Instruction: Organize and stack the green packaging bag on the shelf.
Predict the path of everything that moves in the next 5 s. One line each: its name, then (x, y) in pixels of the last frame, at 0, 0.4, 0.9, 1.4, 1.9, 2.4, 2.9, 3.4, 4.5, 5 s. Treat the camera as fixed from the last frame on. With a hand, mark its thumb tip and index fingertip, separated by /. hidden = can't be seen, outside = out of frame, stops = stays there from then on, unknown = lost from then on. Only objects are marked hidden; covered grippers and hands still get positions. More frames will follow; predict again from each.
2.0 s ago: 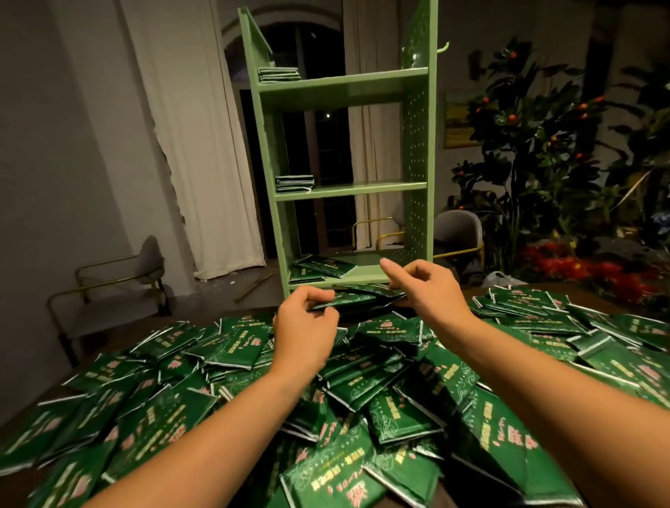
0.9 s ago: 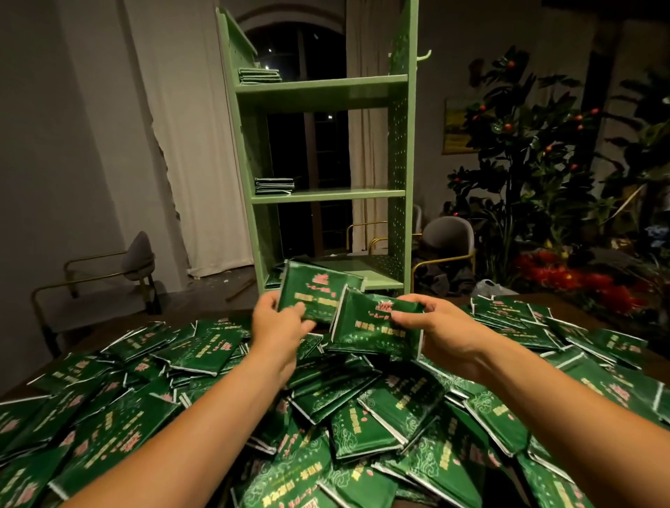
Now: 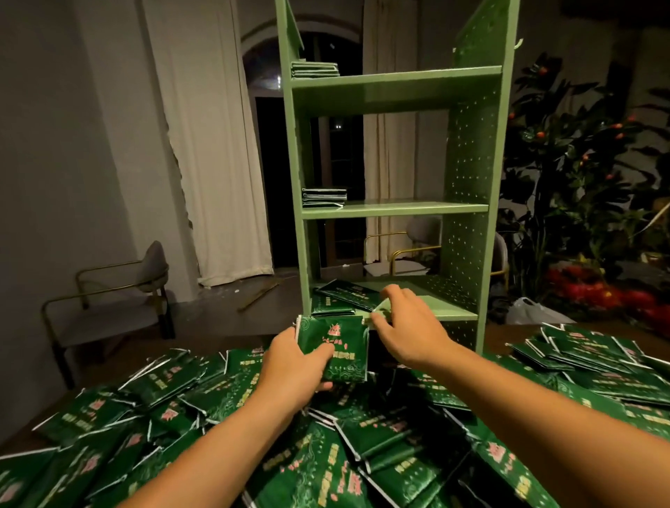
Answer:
stack of green packets: (343, 297) (331, 294) (320, 296) (321, 297) (330, 297) (376, 319) (407, 379) (400, 397) (401, 367) (368, 332)
green packet: (334, 348) (318, 342) (296, 342) (292, 351) (288, 350) (319, 346) (373, 338) (384, 362) hidden hidden
left hand: (330, 341)/(328, 332) (315, 335)/(313, 328) (293, 336)/(294, 327) (289, 347)/(290, 339) (285, 347)/(287, 336) (313, 339)/(320, 336) (402, 369)/(368, 358) (391, 407)/(371, 381) (388, 382)/(373, 363) (347, 327)/(349, 331)
right hand: (370, 310)/(380, 293) (354, 318)/(368, 287) (326, 313)/(329, 289) (326, 309)/(326, 299) (356, 303)/(337, 287) (412, 324)/(405, 314) (454, 349)/(448, 321) (419, 417)/(415, 377) (423, 373)/(423, 355) (424, 362)/(402, 318)

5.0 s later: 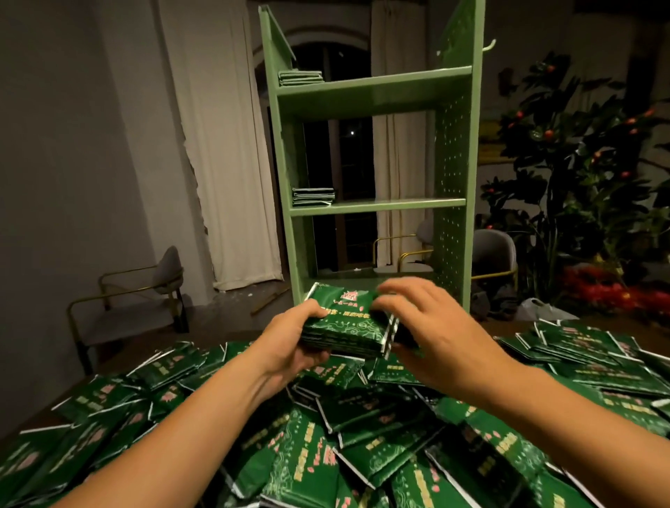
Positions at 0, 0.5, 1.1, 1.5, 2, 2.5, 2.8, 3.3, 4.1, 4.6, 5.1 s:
stack of green packets: (350, 319) (347, 291) (322, 278) stops
stack of green packets: hidden hidden hidden hidden hidden (497, 480) (497, 480) (497, 480) (478, 413) (371, 369) (389, 373)
left hand: (328, 313)/(330, 318) (314, 281)/(319, 292) (329, 314)/(323, 309) (336, 310)/(331, 298) (348, 325)/(340, 317) (465, 457)/(449, 423) outside/(438, 447) outside/(446, 447) (366, 381)/(391, 403) (371, 392)/(363, 375) (333, 363)/(332, 351)
right hand: (398, 346)/(376, 303) (375, 310)/(369, 285) (334, 285)/(337, 269) (333, 291)/(332, 289) (382, 308)/(377, 306) (552, 505)/(525, 431) outside/(481, 450) outside/(494, 450) (522, 406)/(511, 396) (400, 368)/(390, 363) (449, 362)/(434, 365)

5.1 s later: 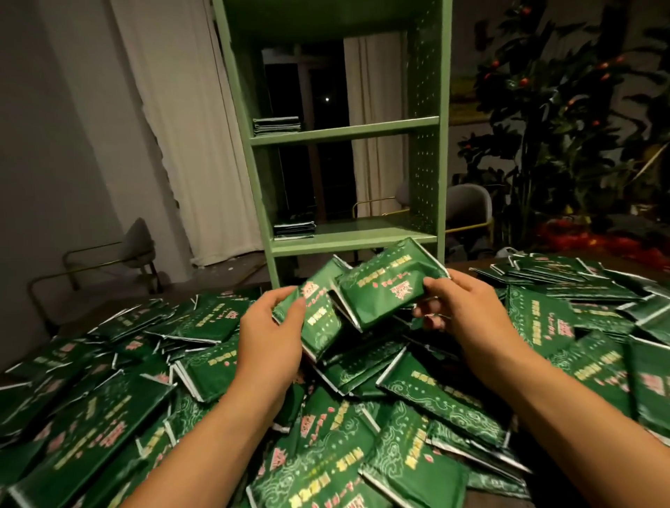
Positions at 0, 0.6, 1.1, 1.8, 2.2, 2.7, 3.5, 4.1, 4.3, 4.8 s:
stack of green packets: (361, 293) (355, 308) (348, 332) (350, 325) (283, 282) (293, 295) (306, 293) (342, 313) (344, 315) (347, 331)
left hand: (304, 293)/(302, 282) (325, 315)/(322, 306) (309, 307)/(303, 301) (345, 334)/(330, 309) (278, 296)/(287, 291) (287, 310)/(290, 316) (297, 298)/(305, 305) (339, 342)/(308, 313) (339, 352)/(316, 317) (315, 333)/(301, 300)
right hand: (424, 282)/(409, 285) (373, 313)/(371, 298) (378, 330)/(377, 285) (382, 324)/(372, 303) (385, 325)/(385, 305) (352, 355)/(337, 299) (407, 296)/(388, 281) (368, 336)/(371, 289) (370, 341)/(376, 270) (365, 327)/(374, 287)

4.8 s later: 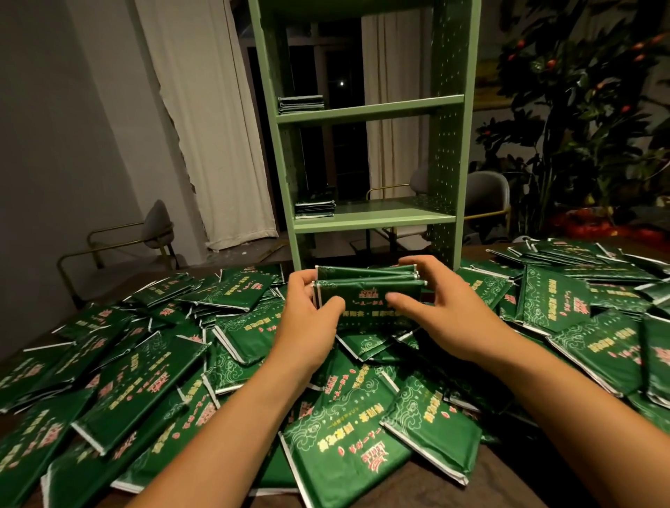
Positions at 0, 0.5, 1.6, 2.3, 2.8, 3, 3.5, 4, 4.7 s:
stack of green packets: (368, 300) (368, 306) (365, 227) (352, 205) stops
left hand: (338, 301)/(325, 270) (343, 307)/(349, 263) (378, 195)/(374, 215) (346, 213)/(353, 218) (371, 234)/(363, 215) (371, 235)/(363, 214) (336, 230)/(341, 216) (355, 298)/(357, 289) (373, 328)/(353, 279)
right hand: (386, 295)/(395, 259) (390, 312)/(391, 260) (404, 231)/(379, 203) (365, 208)/(352, 191) (362, 218)/(363, 212) (362, 212)/(363, 213) (384, 221)/(383, 217) (411, 389)/(370, 301) (406, 338)/(422, 295)

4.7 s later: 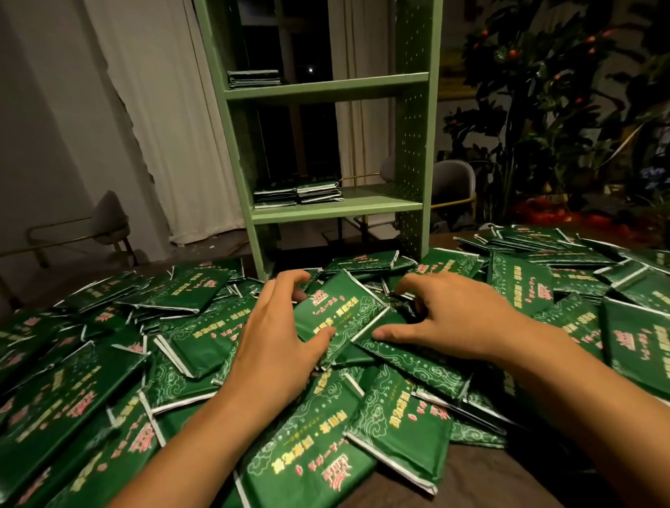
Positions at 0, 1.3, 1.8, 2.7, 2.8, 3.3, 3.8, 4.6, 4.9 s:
stack of green packets: (340, 312) (314, 280) (310, 291) (298, 277) (280, 264) (276, 247) (310, 261) (327, 260) (329, 269)
left hand: (338, 325)/(315, 273) (306, 275)/(307, 278) (303, 280)/(304, 283) (288, 275)/(287, 286) (277, 281)/(273, 290) (256, 233)/(246, 225) (289, 258)/(292, 288) (297, 274)/(301, 276) (302, 271)/(307, 269)
right hand: (373, 335)/(390, 287) (356, 291)/(368, 272) (398, 438)/(336, 370) (346, 340)/(350, 333) (361, 293)/(367, 292) (414, 208)/(409, 214) (353, 279)/(364, 291) (394, 264)/(402, 278) (374, 275)/(385, 282)

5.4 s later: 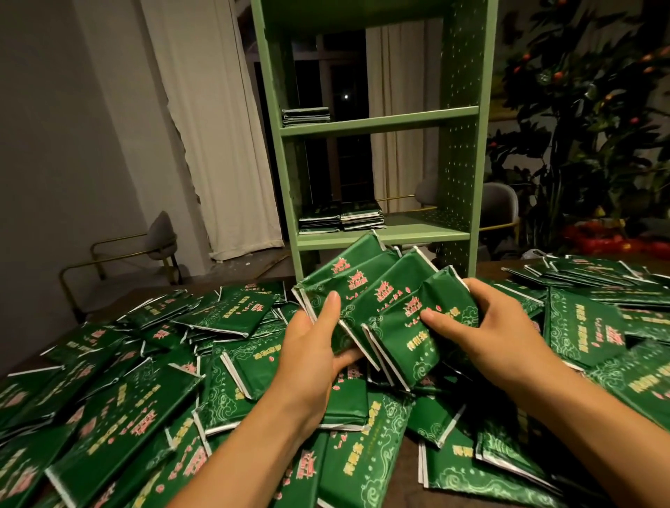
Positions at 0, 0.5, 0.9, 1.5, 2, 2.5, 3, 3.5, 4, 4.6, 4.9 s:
stack of green packets: (385, 309) (392, 315) (394, 329) (389, 316) (462, 203) (416, 220) (415, 211) stops
green packets: hidden hidden hidden hidden (413, 343) (413, 343) (413, 343) (413, 343) (413, 343) (401, 344) (392, 322)
left hand: (338, 295)/(345, 304) (379, 333)/(371, 303) (381, 332)/(364, 288) (348, 308)/(357, 289) (343, 253)/(351, 238) (405, 255)/(405, 232) (420, 256)/(420, 229) (418, 254)/(412, 231) (353, 280)/(368, 257) (343, 340)/(360, 314) (347, 343)/(357, 306)
right hand: (421, 315)/(426, 295) (409, 325)/(426, 268) (413, 348)/(423, 272) (420, 325)/(416, 303) (488, 213)/(496, 185) (438, 228)/(417, 201) (431, 241)/(430, 234) (413, 231)/(423, 237) (416, 283)/(418, 277) (401, 377)/(396, 342) (403, 331)/(386, 312)

